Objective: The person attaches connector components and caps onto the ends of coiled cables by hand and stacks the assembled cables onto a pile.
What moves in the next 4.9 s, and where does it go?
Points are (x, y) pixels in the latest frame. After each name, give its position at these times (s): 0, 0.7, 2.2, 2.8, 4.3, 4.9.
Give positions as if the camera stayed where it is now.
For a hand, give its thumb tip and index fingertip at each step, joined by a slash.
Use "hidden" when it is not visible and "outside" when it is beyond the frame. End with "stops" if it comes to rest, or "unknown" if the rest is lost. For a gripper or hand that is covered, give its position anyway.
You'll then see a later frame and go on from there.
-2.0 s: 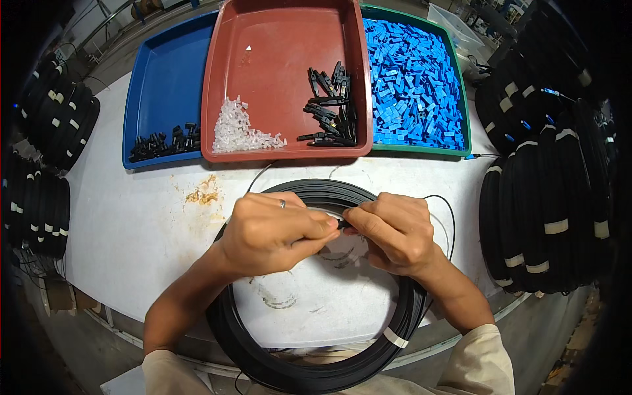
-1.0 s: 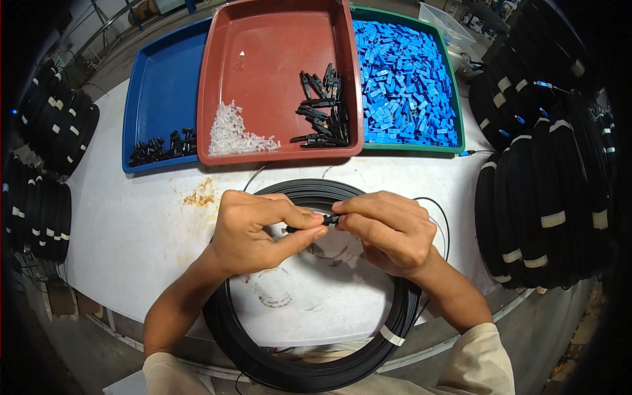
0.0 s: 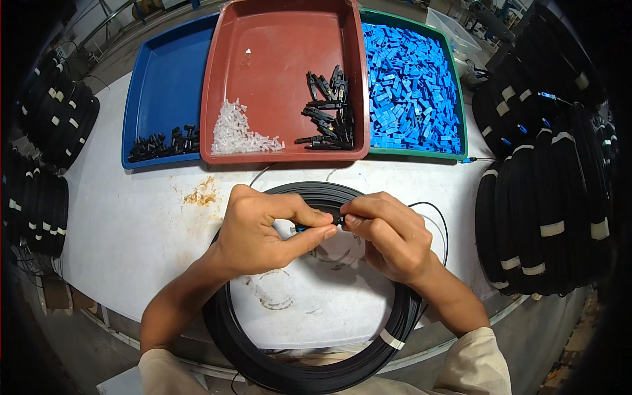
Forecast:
blue-tipped cable connector: (320, 224) (334, 224) (335, 227) stops
left hand: (327, 232)/(322, 224) (325, 232)/(323, 228) (321, 234)/(323, 234) (321, 239)/(320, 238) (324, 234)/(318, 236) (327, 234)/(312, 236)
right hand: (353, 223)/(360, 224) (359, 234)/(357, 229) (353, 236)/(354, 227) (353, 236)/(352, 229) (347, 238)/(352, 234) (350, 240)/(359, 236)

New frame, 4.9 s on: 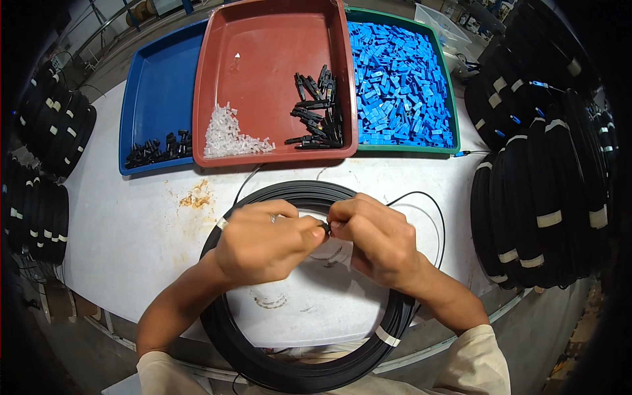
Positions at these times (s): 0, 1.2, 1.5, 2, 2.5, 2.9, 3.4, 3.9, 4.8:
left hand: (316, 232)/(301, 234) (318, 232)/(310, 233) (309, 236)/(296, 244) (309, 245)/(297, 246) (318, 232)/(304, 239) (312, 231)/(300, 238) (313, 236)/(291, 246) (315, 234)/(308, 227) (316, 230)/(305, 229)

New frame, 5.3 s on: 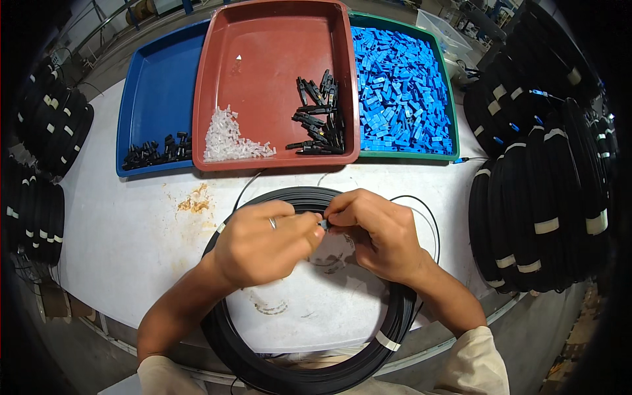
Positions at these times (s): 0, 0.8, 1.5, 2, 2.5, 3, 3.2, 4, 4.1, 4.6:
coiled black cable: (308, 291) (308, 291) (313, 296) (306, 297) (304, 292) (301, 300) (266, 316) (232, 314) (245, 324) (290, 314)
blue-tipped cable connector: (323, 223) (329, 229) (320, 227) (319, 216) (344, 200) (368, 199) (360, 228) (401, 264) (405, 268) (426, 286)
left hand: (312, 233)/(305, 238) (317, 237)/(296, 249) (325, 235)/(302, 152) (309, 244)/(277, 144) (200, 342)/(176, 317) outside/(214, 341) (215, 394)/(196, 342) (158, 379)/(138, 358) outside/(170, 385) outside
right hand: (347, 233)/(344, 224) (352, 241)/(346, 229) (344, 217)/(371, 179) (350, 208)/(347, 185) (339, 226)/(349, 180) (352, 224)/(356, 196) (336, 241)/(336, 215) (268, 189)/(276, 139) (286, 201)/(304, 153) (400, 282)/(396, 222)

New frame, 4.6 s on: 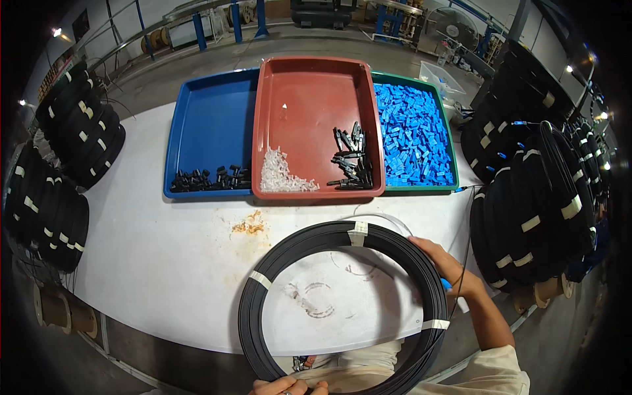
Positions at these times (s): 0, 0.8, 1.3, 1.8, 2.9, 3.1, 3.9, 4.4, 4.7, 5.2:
coiled black cable: (343, 311) (344, 307) (345, 308) (346, 307) (336, 306) (333, 309) (330, 304) (326, 303) stops
blue-tipped cable connector: (445, 284) (446, 270) stops
left hand: outside/(331, 394) (340, 389)/(360, 387) (347, 386)/(368, 381) (358, 386)/(384, 381) (331, 388)/(348, 391) (327, 390)/outside (190, 175)/(198, 173) (195, 158)/(203, 150) (201, 169)/(206, 164) (198, 174)/(202, 167)
right hand: (423, 288)/(419, 237) (494, 197)/(493, 185) (454, 131)/(443, 127) (360, 140)/(358, 143) (308, 200)/(305, 200) (299, 201)/(300, 204) (305, 219)/(309, 218) stops

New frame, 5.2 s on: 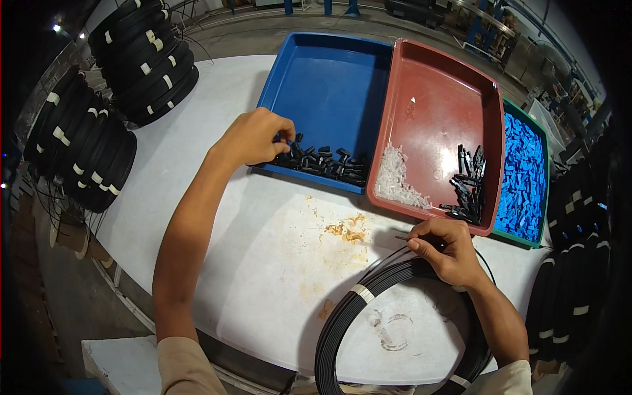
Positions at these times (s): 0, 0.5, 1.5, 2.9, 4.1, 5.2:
coiled black cable: (400, 338) (401, 339) (412, 344) (407, 344) (403, 341) (403, 340)
small black connector cap: (287, 144) (296, 138) (453, 224) (459, 247) hidden hidden
left hand: (282, 147)/(288, 139) (284, 143)/(291, 139) (448, 232)/(452, 217) (452, 254)/(457, 244) (272, 144)/(283, 141) (259, 140)/(273, 132)
right hand: (408, 244)/(411, 241) (408, 243)/(411, 240) (476, 239)/(477, 236) (472, 255)/(475, 251) (472, 256)/(466, 240) (472, 255)/(465, 245)

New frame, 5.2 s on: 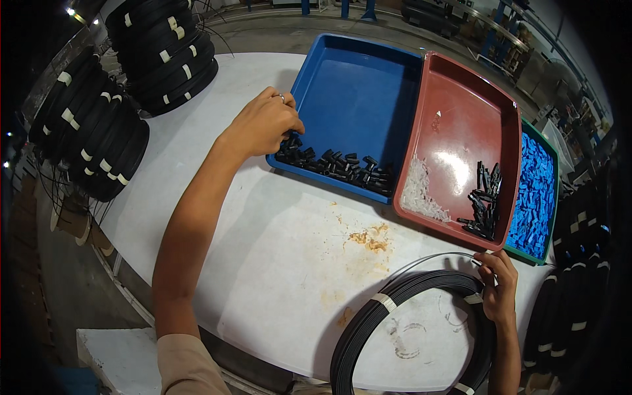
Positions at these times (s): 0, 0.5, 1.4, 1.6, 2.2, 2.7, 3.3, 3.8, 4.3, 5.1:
coiled black cable: (413, 348) (412, 346) (423, 353) (431, 354) (434, 349) (431, 348) (436, 351) (436, 350) (439, 350) (443, 339)
small black connector cap: (294, 135) (294, 132) (472, 228) (469, 246) (471, 268) (469, 274) (472, 278) (467, 282) hidden hidden
left hand: (282, 140)/(297, 133) (291, 136)/(300, 131) (462, 236)/(466, 222) (463, 253)/(468, 241) (463, 272)/(471, 263) (460, 277)/(467, 272) (460, 280)/(468, 274) (459, 287)/(466, 282) (475, 224)/(481, 215) (469, 221)/(477, 215)
right hand: (483, 268)/(478, 258) (483, 268)/(477, 258) (492, 257)/(494, 241) (491, 265)/(495, 258) (483, 278)/(485, 269) (482, 281)/(480, 272) (473, 282)/(484, 271) (467, 291)/(473, 282) stops

